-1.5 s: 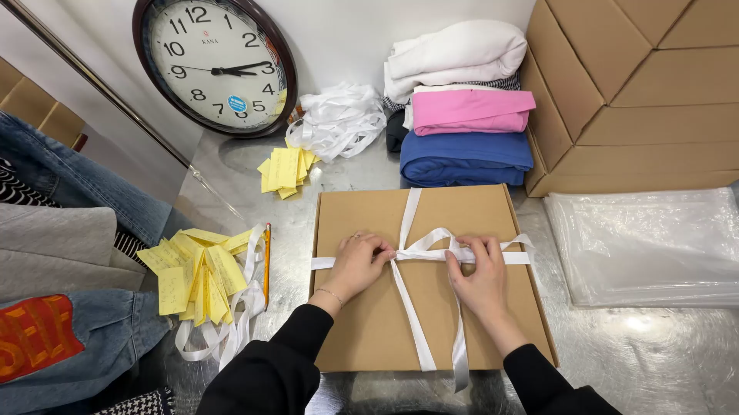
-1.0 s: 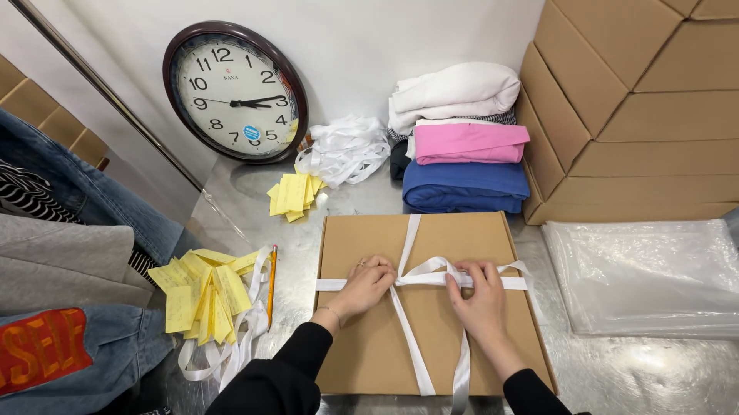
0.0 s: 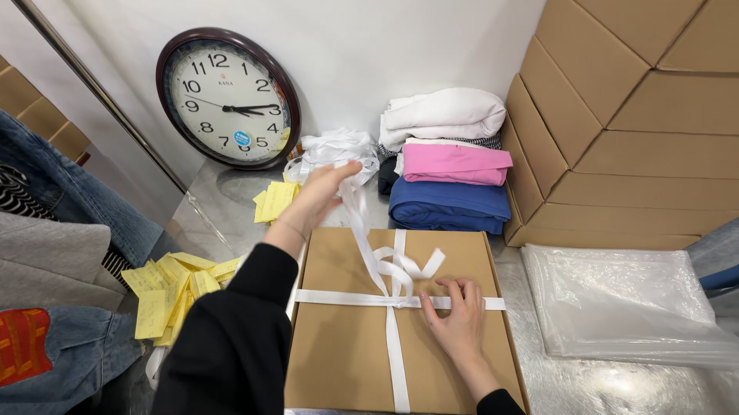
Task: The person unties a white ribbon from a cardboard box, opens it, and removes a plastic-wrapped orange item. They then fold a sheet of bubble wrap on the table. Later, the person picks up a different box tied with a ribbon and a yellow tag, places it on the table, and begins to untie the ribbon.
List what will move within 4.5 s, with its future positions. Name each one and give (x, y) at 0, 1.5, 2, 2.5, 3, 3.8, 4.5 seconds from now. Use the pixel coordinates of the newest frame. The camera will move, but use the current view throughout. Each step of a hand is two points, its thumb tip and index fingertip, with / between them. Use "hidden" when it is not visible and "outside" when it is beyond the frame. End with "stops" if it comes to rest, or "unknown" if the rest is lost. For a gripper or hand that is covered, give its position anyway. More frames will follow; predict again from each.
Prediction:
white ribbon: (390, 288) (431, 303) (399, 309) (400, 248) (458, 131) (381, 198) (536, 170)
left hand: (362, 165)/(343, 165) (258, 385)/(247, 378) (334, 315)/(304, 281) (386, 291)/(366, 241) (425, 194)/(492, 226) (335, 51)/(347, 73) (428, 142)/(428, 175)
right hand: (424, 296)/(438, 283) (602, 247)/(629, 239) (394, 321)/(393, 303) (389, 249)/(394, 255) (459, 48)/(455, 53) (434, 263)/(442, 300) (663, 74)/(657, 91)

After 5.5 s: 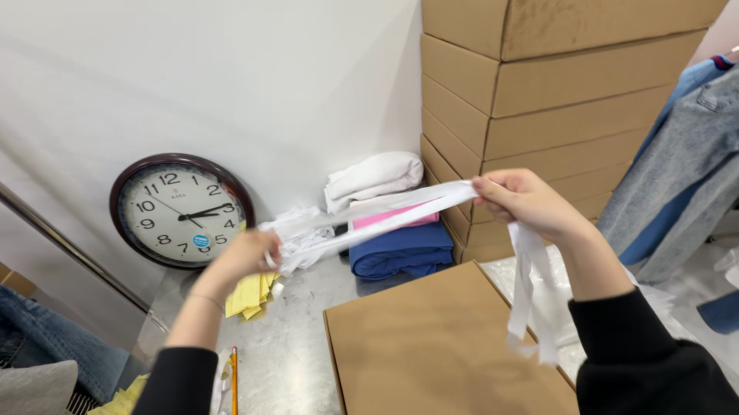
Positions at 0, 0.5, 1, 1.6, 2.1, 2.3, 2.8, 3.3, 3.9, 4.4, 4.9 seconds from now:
white ribbon: (416, 207) (418, 263) (387, 275) (309, 273) (288, 240) stops
flat brown cardboard box: (439, 352) (439, 352) (439, 352) (439, 352) (439, 352) (439, 352) (447, 375) (427, 368) (403, 375) (361, 384) (316, 341)
left hand: (274, 247)/(278, 253) (449, 261)/(442, 260) (357, 211)/(363, 232) (309, 244)/(302, 242) (308, 234)/(300, 220) (315, 232)/(301, 220) (347, 343)/(321, 325) outside outside outside (242, 355)/(238, 316)
right hand: (474, 178)/(476, 204) (417, 162)/(414, 186) (423, 297)/(417, 285) (382, 272)/(379, 263) (391, 274)/(387, 275) (404, 258)/(397, 261) (491, 272)/(490, 269) (519, 344)/(515, 353) (491, 327)/(485, 335) (477, 392)/(471, 357) (462, 282)/(472, 266)

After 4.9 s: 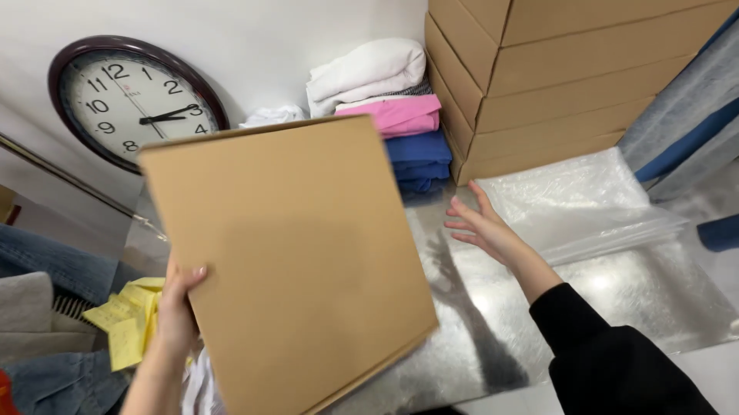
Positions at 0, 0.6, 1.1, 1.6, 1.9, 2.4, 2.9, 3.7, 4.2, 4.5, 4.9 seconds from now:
flat brown cardboard box: (294, 256) (397, 263) (400, 265) (389, 275) (399, 286) (363, 214) (370, 198) (364, 195) stops
folded orange garment: hidden hidden hidden hidden hidden (416, 312) (416, 312) (385, 311) (531, 294) (650, 327) (621, 318)
clear plastic bag: hidden hidden hidden hidden hidden (398, 295) (398, 295) (381, 294) (523, 265) (635, 305) (609, 299)
left hand: (204, 272)/(201, 231) (366, 175)/(373, 167) (281, 321)/(302, 345) (307, 338)/(313, 347) (296, 411)/(303, 377) (189, 108)/(178, 90) (358, 284)/(325, 275) (343, 316)/(303, 302) (438, 275)/(444, 283) (562, 307)/(562, 319) (417, 230)/(431, 218)
right hand: (456, 201)/(470, 182) (531, 270)/(519, 264) (517, 286)/(511, 288) (525, 272)/(504, 289) (507, 237)/(490, 261) (482, 260)/(483, 240) (481, 262)/(486, 243) (423, 263)/(428, 275) (628, 228)/(627, 241) (708, 249)/(729, 256) (635, 267)/(654, 250)

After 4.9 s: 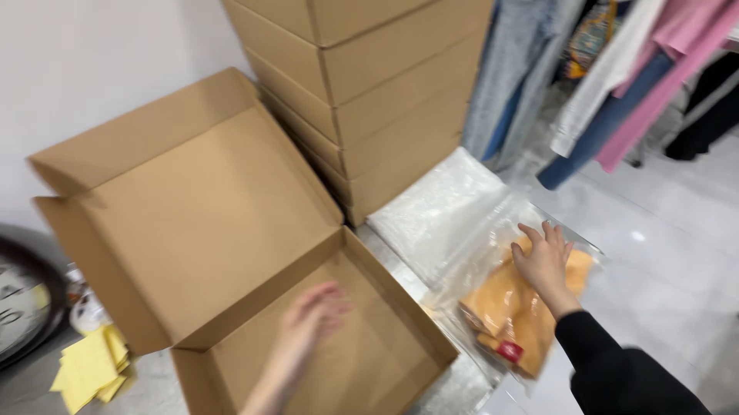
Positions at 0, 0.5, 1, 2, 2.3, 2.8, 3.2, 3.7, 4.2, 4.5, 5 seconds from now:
flat brown cardboard box: (263, 286) (263, 286) (257, 292) (331, 400) (329, 390) (315, 382) (251, 364) (217, 318) (209, 303) (211, 299) (205, 316)
folded orange garment: (525, 300) (530, 283) stops
clear plastic bag: (510, 288) (499, 301) stops
left hand: (329, 309)/(338, 287) (106, 292)/(97, 288) (91, 287)/(88, 280) outside outside outside outside outside (46, 394)/outside (45, 386)/(6, 375) outside/(6, 372)
right hand: (515, 245)/(520, 225) (376, 262)/(363, 255) (377, 262)/(363, 259) (425, 319)/(412, 298) (410, 329)/(414, 308) (436, 278)/(413, 279) (424, 214)/(377, 197) (346, 186)/(339, 173) (333, 175)/(332, 145) (335, 169)/(329, 178) (317, 180)/(315, 157)

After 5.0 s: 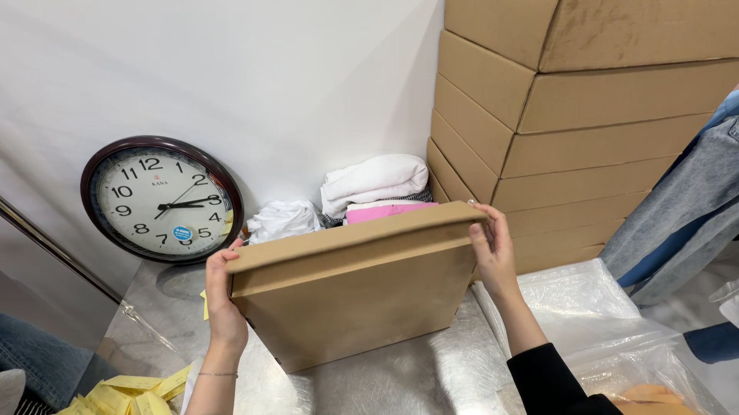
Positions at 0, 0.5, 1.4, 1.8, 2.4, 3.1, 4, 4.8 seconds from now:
flat brown cardboard box: (360, 286) (373, 340) (384, 394) (391, 302) outside outside hidden hidden
folded orange garment: (652, 401) (652, 401) (652, 401) (652, 401) (652, 401) (652, 401) (652, 401) outside
clear plastic bag: (635, 369) (635, 369) (635, 369) (635, 369) (635, 369) (635, 369) (635, 369) outside
left hand: (219, 261)/(237, 260) (238, 390)/(237, 355) outside outside outside outside outside/(465, 414) outside
right hand: (473, 225)/(476, 207) (525, 324)/(511, 285) outside/(501, 410) (606, 410)/(583, 368) outside outside (716, 384)/(705, 382) outside

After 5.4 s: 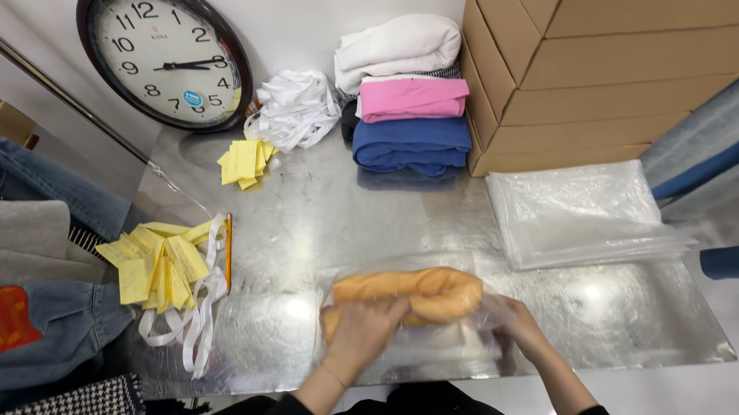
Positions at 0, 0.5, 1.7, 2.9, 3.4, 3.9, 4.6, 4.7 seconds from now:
folded orange garment: (404, 297) (376, 224) (378, 228) (381, 229) (381, 240) (388, 251) (252, 413) outside
clear plastic bag: (410, 314) (398, 279) (382, 293) (379, 278) (353, 265) (354, 282) (398, 253) (401, 249)
left hand: (394, 313)/(396, 313) (404, 221)/(405, 202) (398, 369)/(397, 366) (382, 229)/(372, 249) (376, 225)/(365, 240) (389, 221)/(373, 238) (209, 404)/(223, 395) outside
right hand: (482, 298)/(478, 306) (476, 303)/(474, 302) (463, 366)/(463, 353) (424, 201)/(421, 193) (381, 208)/(375, 213) (393, 228)/(406, 210) (438, 186)/(443, 184) (439, 183)/(451, 176)

